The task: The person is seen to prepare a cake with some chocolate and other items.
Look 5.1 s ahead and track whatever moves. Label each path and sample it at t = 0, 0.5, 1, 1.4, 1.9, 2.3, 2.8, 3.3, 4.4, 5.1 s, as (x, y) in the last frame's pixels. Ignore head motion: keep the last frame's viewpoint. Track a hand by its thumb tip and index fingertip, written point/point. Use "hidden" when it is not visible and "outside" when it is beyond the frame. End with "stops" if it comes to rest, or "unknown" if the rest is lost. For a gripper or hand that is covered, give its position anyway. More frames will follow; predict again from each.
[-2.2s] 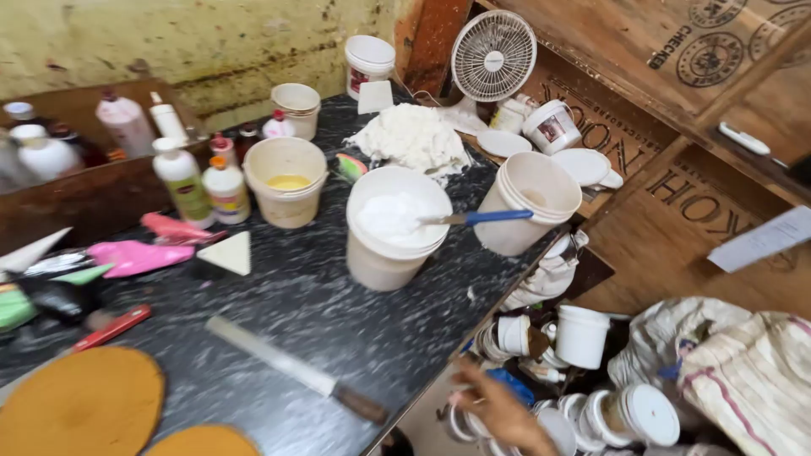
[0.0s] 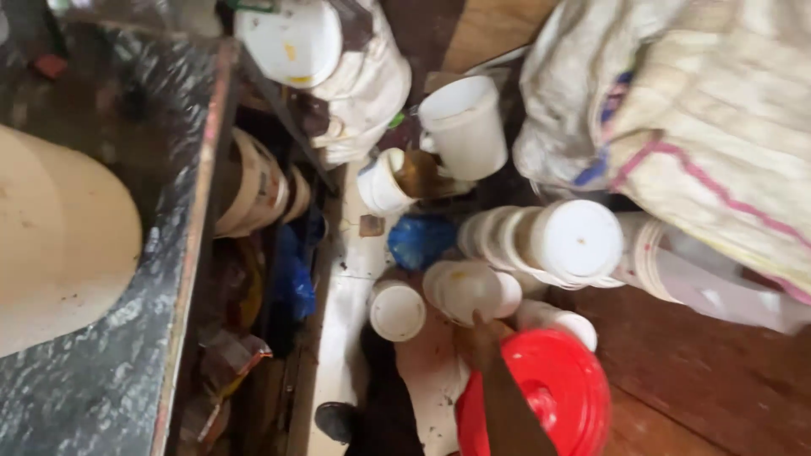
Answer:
small white bucket with handle: (469, 291) (477, 306) (185, 276) outside hidden (5, 109) (61, 46) outside (14, 30) (13, 2)
right hand: (463, 274)/(467, 264) (485, 349)/(504, 325) unknown

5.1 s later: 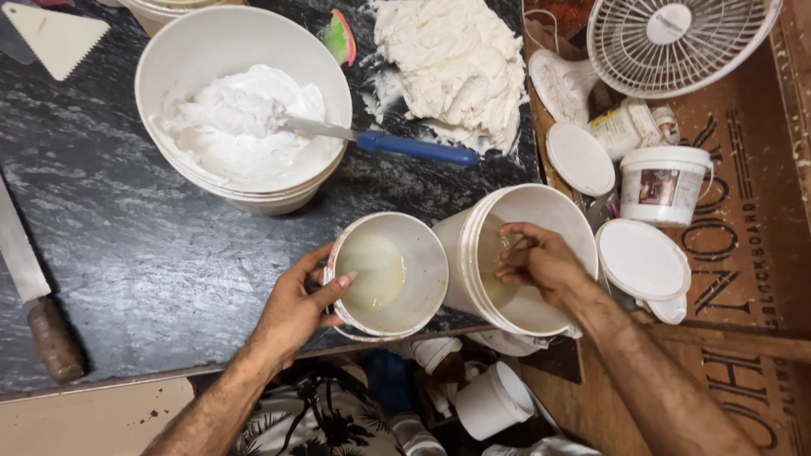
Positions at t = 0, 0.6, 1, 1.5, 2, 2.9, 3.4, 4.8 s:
small white bucket with handle: (387, 276) (393, 284) (393, 284) (390, 287) (394, 285) (394, 281) (392, 282) (299, 302)
clear plastic cup: (499, 257) (513, 274) (505, 274) (522, 256) (501, 268) (527, 253) (553, 254) (547, 273)
left hand: (348, 280)/(339, 251) (357, 284)/(348, 254) (354, 285)/(345, 254) (350, 290)/(345, 260) (354, 287)/(347, 260) (353, 283)/(347, 254) (350, 285)/(346, 258) (236, 320)/(232, 272)
right hand: (515, 260)/(500, 237) (546, 292)/(545, 258) (527, 308)/(534, 282) (529, 266)/(527, 238) (503, 266)/(487, 245) (561, 271)/(567, 240) (562, 294)/(574, 274) (568, 291)/(574, 266)

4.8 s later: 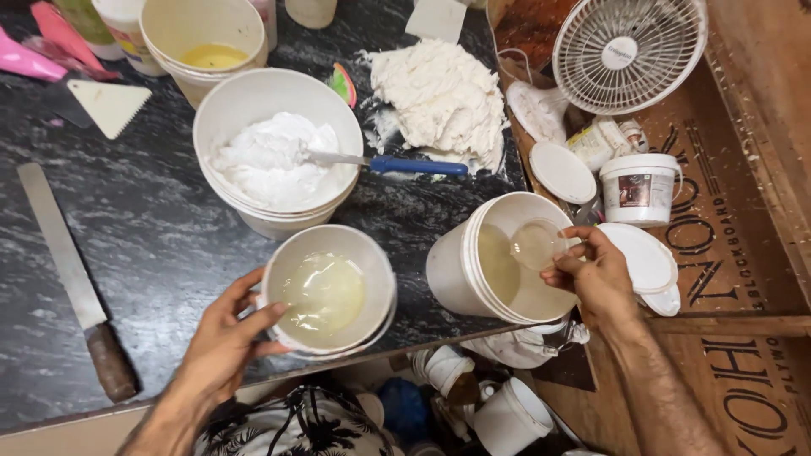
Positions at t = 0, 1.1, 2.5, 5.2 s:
small white bucket with handle: (329, 290) (171, 306) (193, 302) hidden
clear plastic cup: (539, 246) (274, 286) (513, 252) hidden
left hand: (281, 307)/(270, 272) (164, 309)/(171, 281) (151, 315)/(155, 284) outside
right hand: (558, 258)/(560, 236) (298, 295)/(301, 268) (518, 255)/(523, 238) (59, 195)/(73, 164)

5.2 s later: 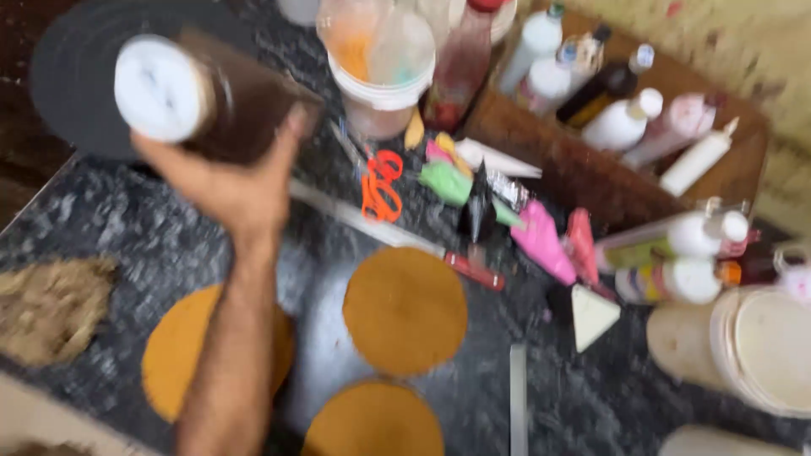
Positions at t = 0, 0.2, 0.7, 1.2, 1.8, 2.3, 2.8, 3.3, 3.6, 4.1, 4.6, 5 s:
brown chocolate syrup bottle: (234, 95) (437, 365) outside outside outside outside outside outside outside outside outside outside
white bottle cap: (158, 87) (473, 383) outside hidden hidden hidden hidden hidden hidden hidden hidden hidden
left hand: (303, 118)/(160, 87) (456, 399)/(413, 337) outside outside outside outside outside outside outside outside outside outside
right hand: (592, 440)/(606, 406) outside/(616, 455) outside outside outside outside outside outside outside outside outside outside

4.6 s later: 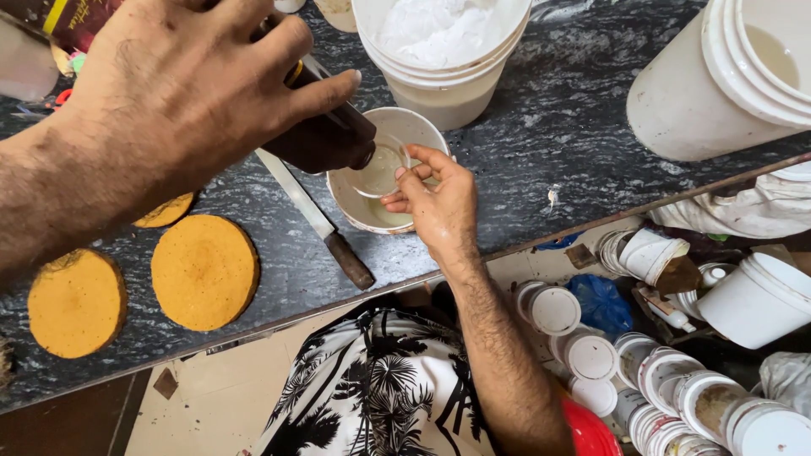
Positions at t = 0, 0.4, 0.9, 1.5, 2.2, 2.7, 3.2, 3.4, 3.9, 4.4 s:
clear plastic cup: (379, 166) (380, 168) (386, 168) (390, 171) (395, 158) (421, 163) (434, 162) stops
brown chocolate syrup bottle: (228, 66) (226, 61) (231, 75) (292, 180) (261, 164) (212, 152) (168, 144) (153, 156) stops
left hand: (257, 104)/(340, 69) (241, 103)/(333, 65) (248, 112)/(333, 69) (283, 234)/(271, 136) (287, 210)/(229, 145) (257, 169)/(185, 146) (216, 153)/(131, 129) (194, 150)/(143, 121) (202, 152)/(152, 141) (192, 179)/(139, 188)
right hand: (401, 170)/(404, 148) (401, 171)/(404, 149) (408, 173)/(412, 151) (412, 173)/(415, 150) (419, 155)/(412, 129) (435, 166)/(421, 153) (435, 167)/(424, 153) (448, 171)/(432, 152) (432, 165)/(416, 153) (449, 171)/(433, 155)

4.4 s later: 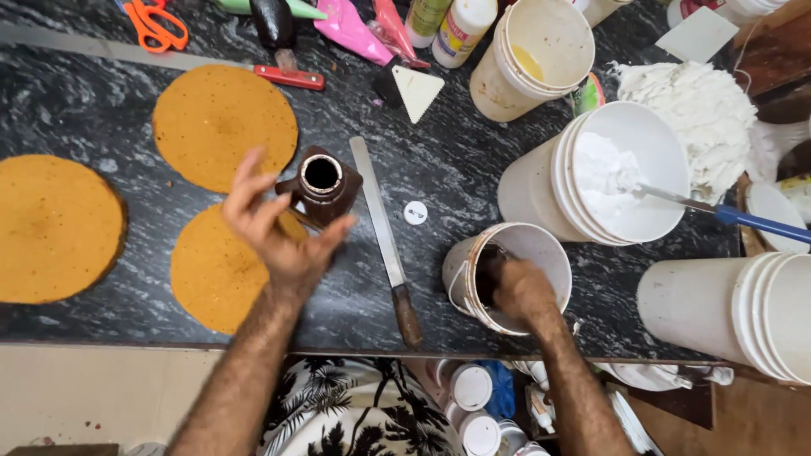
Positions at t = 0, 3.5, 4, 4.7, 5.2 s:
long palette knife with wooden handle: (385, 241) (385, 241) (385, 241) (385, 241) (434, 247)
left hand: (351, 222)/(289, 205) (119, 134)/(89, 137) (135, 230)/(53, 189) (271, 283)/(248, 270) (433, 298)/(433, 269)

